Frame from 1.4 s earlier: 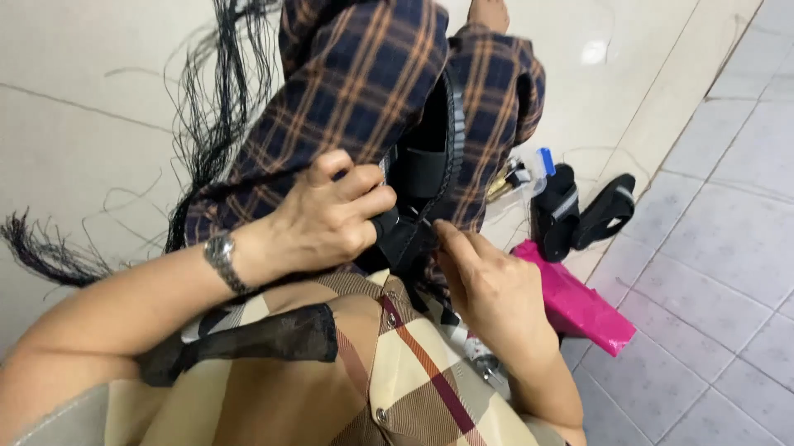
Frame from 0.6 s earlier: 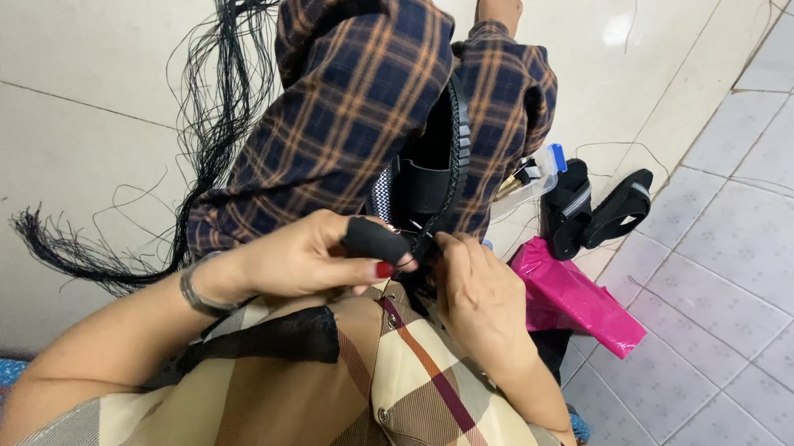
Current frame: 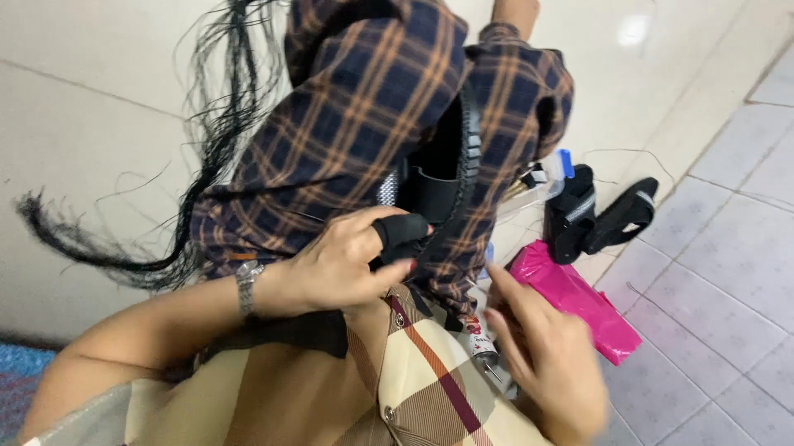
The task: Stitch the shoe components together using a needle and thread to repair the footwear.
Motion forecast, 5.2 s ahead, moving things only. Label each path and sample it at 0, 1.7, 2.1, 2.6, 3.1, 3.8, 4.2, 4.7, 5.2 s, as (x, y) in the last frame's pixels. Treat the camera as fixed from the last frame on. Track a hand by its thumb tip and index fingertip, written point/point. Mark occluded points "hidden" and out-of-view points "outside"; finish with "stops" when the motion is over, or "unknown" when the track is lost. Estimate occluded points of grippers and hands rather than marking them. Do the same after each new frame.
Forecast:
wooden-handled stitching awl: (501, 292) (473, 279) (468, 253) (434, 354) (480, 257) (468, 262) (463, 262) (452, 247) (505, 297)
black sandal with mesh-patterned strap: (437, 193) (431, 180) (431, 180) (431, 180) (431, 180) (428, 211) (434, 195) stops
single strand of black thread: hidden (402, 229) (427, 218) (406, 220) (382, 221) (401, 223) (415, 232) (413, 238) (463, 267)
left hand: (410, 260)/(417, 220) (364, 240)/(340, 242) (415, 176)/(424, 198) (258, 181)/(298, 198) (376, 149)/(315, 120) (452, 212)/(431, 161) (437, 226)/(396, 185) (388, 274)/(409, 259) (408, 267)/(424, 234)
right hand: (488, 317)/(492, 266) (451, 262)/(466, 235) (430, 235)/(434, 252) (438, 357)/(413, 328) (477, 270)/(449, 230) (467, 275)/(454, 237) (449, 270)/(444, 234) (448, 262)/(447, 239) (509, 312)/(491, 266)

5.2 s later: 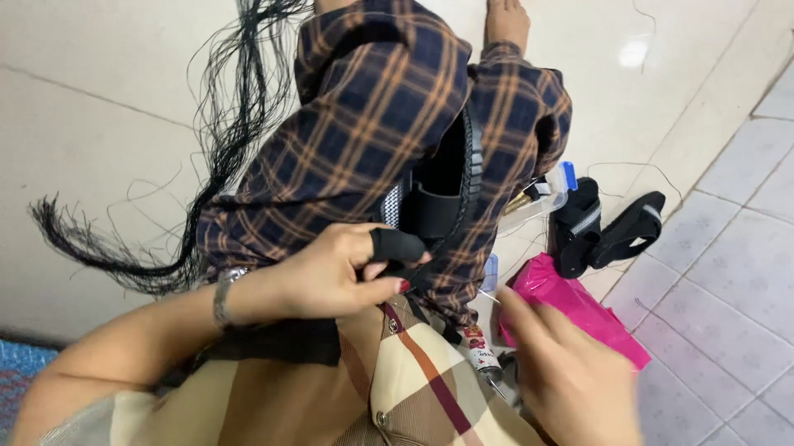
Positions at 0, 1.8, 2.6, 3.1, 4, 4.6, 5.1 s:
wooden-handled stitching awl: (505, 310) (480, 274) (408, 356) (485, 266) (478, 274) (486, 282) (455, 253)
black sandal with mesh-patterned strap: (437, 206) (431, 203) (431, 203) (431, 203) (424, 218) stops
single strand of black thread: (463, 280) (406, 239) (394, 303) (160, 130) (399, 233) (398, 247) (414, 239)
left hand: (408, 279)/(424, 247) (357, 249)/(327, 254) (403, 269)/(423, 288) (109, 28)/(64, 34) (457, 221)/(434, 170) (376, 246)/(340, 225) (398, 254)/(400, 228)
right hand: (509, 325)/(491, 279) (456, 264)/(466, 239) (390, 367)/(373, 336) (476, 277)/(455, 238) (461, 274)/(455, 244) (404, 313)/(383, 281) (459, 270)/(452, 235)

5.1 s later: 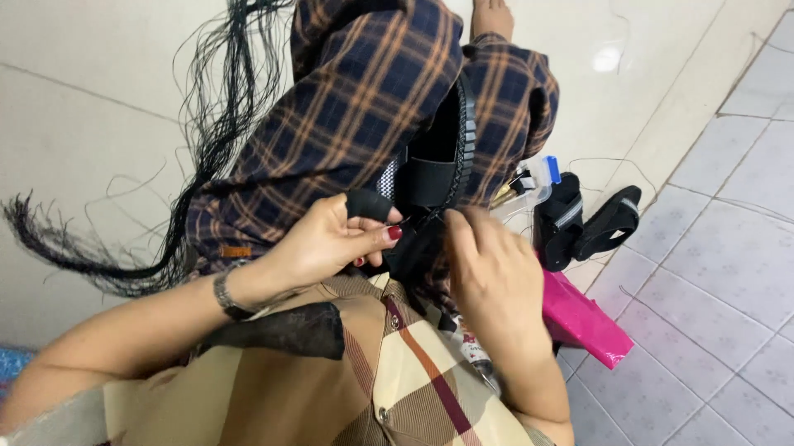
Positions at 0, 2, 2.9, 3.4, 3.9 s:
wooden-handled stitching awl: (452, 232) (751, 335) (473, 242) (493, 288) (489, 250)
single strand of black thread: (411, 221) (153, 101) (432, 208) (106, 106) (410, 216)
left hand: (395, 234)/(396, 211) (95, 46)/(53, 30) (432, 140)/(449, 160) (60, 79)/(81, 86) (439, 187)/(397, 133)
right hand: (455, 249)/(448, 213) (769, 388)/(735, 316) (435, 222)/(435, 234) (468, 289)/(457, 254) (485, 267)/(458, 215)

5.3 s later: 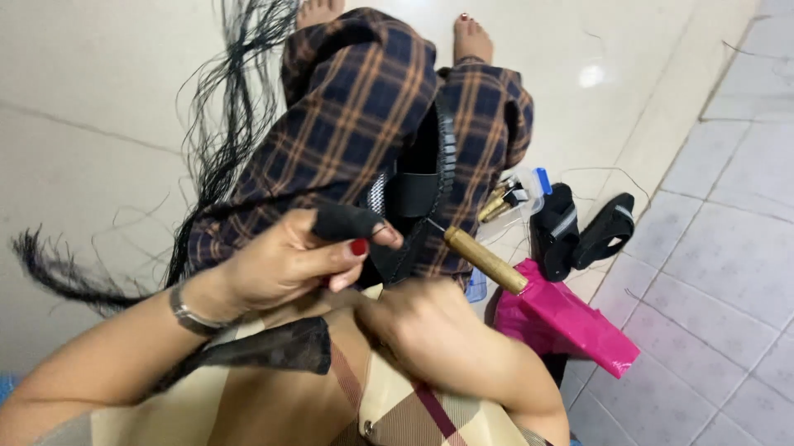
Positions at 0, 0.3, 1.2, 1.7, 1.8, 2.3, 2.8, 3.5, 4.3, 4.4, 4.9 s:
wooden-handled stitching awl: (479, 256) (467, 237) (521, 277) (498, 251) (510, 256) (474, 271) (775, 304) (480, 241) (423, 349) (491, 305) (481, 237)
black sandal with mesh-patterned strap: (413, 193) (413, 193) (418, 180) (424, 179) (425, 181) (423, 193) (410, 194) stops
single strand of black thread: (381, 235) (407, 224) (470, 242) (457, 237) (459, 243) (422, 250) (160, 94) (425, 241) (367, 263) (336, 213) (337, 249)
left hand: (368, 254)/(393, 241) (391, 237)/(390, 227) (398, 253)/(403, 220) (428, 224)/(408, 203) (428, 220)/(409, 206) (397, 248)/(394, 234) (128, 74)/(47, 69) (397, 268)/(386, 243) (289, 264)/(338, 225) (162, 205)/(207, 183) (404, 260)/(367, 253)
right hand: (375, 299)/(371, 288) (453, 238)/(458, 236) (520, 313)/(509, 266) (451, 246)/(460, 237) (453, 253)/(462, 252) (459, 278)/(444, 263) (756, 288)/(773, 301) (442, 218)/(447, 222) (426, 356)/(385, 333) (473, 301)/(446, 277) (475, 244)/(449, 209)

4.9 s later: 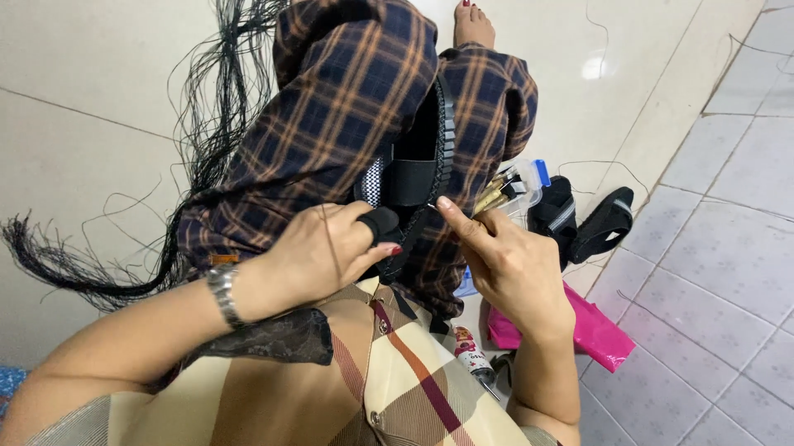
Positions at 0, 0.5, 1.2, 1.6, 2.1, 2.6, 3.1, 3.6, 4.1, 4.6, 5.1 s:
wooden-handled stitching awl: (478, 228) (471, 224) (486, 237) (486, 237) (464, 209) (458, 215) (454, 213) (453, 197) (510, 262) (518, 254) (507, 256)
black sandal with mesh-patterned strap: (411, 182) (413, 180) (411, 182) (411, 182) (411, 182) (411, 182) (411, 182) (411, 182) (411, 182) (425, 166) (424, 163)
single strand of black thread: (330, 238) (369, 230) (380, 231) (408, 304) (405, 218) (391, 207) (406, 224) (418, 205) (466, 233) (472, 225) (464, 237)
left hand: (398, 251)/(361, 242) (410, 235)/(385, 236) (373, 249)/(344, 239) (367, 244)/(389, 225) (372, 244)/(371, 241) (120, 182)/(103, 160) (388, 254)/(399, 241) (401, 217)/(397, 217) (396, 236)/(402, 223) (426, 207)/(413, 185) (432, 203)/(426, 182)
right hand: (471, 236)/(445, 200) (474, 235)/(442, 198) (407, 264)/(391, 243) (438, 340)/(434, 318) (445, 209)/(466, 208) (449, 210)/(458, 199) (448, 221)/(459, 203) (463, 203)/(469, 203) (526, 267)/(493, 233) (462, 247)/(474, 238) (477, 248)/(478, 247)

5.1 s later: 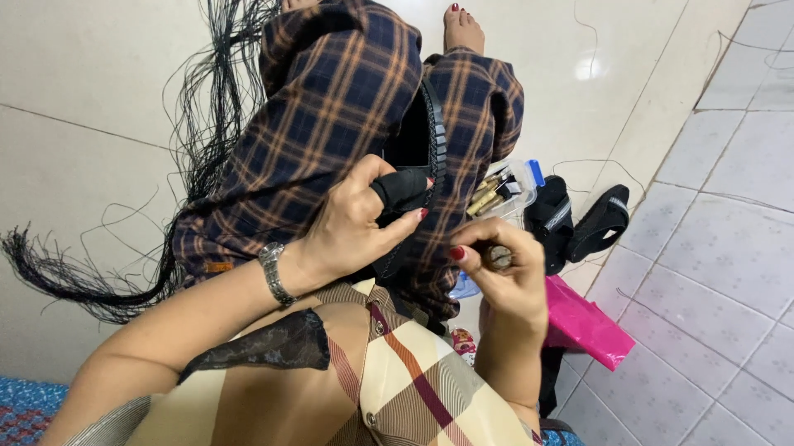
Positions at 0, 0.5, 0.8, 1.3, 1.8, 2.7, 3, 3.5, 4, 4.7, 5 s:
wooden-handled stitching awl: (496, 256) (480, 264) (434, 265) (445, 264) (782, 248) (468, 214) (441, 140) (440, 149) (449, 160) (511, 173) (439, 160)
black sandal with mesh-patterned strap: (411, 166) (409, 188) (404, 198) (404, 198) (404, 198) (404, 198) (398, 216) (408, 234) (420, 216) (459, 199) (384, 205)
single strand of black thread: (453, 239) (424, 254) (399, 220) (400, 220) (710, 217) (392, 225) hidden hidden hidden (44, 114) hidden
left hand: (421, 206)/(415, 185) (395, 230)/(386, 220) (385, 261)/(394, 172) (359, 246)/(368, 164) (223, 157)/(175, 108) (340, 260)/(318, 268) (195, 130)/(179, 104) (399, 213)/(398, 218) (396, 205)/(416, 217) outside (343, 266)/(359, 235)
right hand: (466, 250)/(468, 248) (451, 269)/(436, 256) (419, 220)/(412, 214) (430, 224)/(428, 207) (792, 231)/(784, 241) (419, 199)/(426, 197) (410, 136)/(431, 79) (412, 137)/(412, 106) (415, 143)/(415, 106) (491, 156)/(509, 91) (433, 167)/(436, 104)

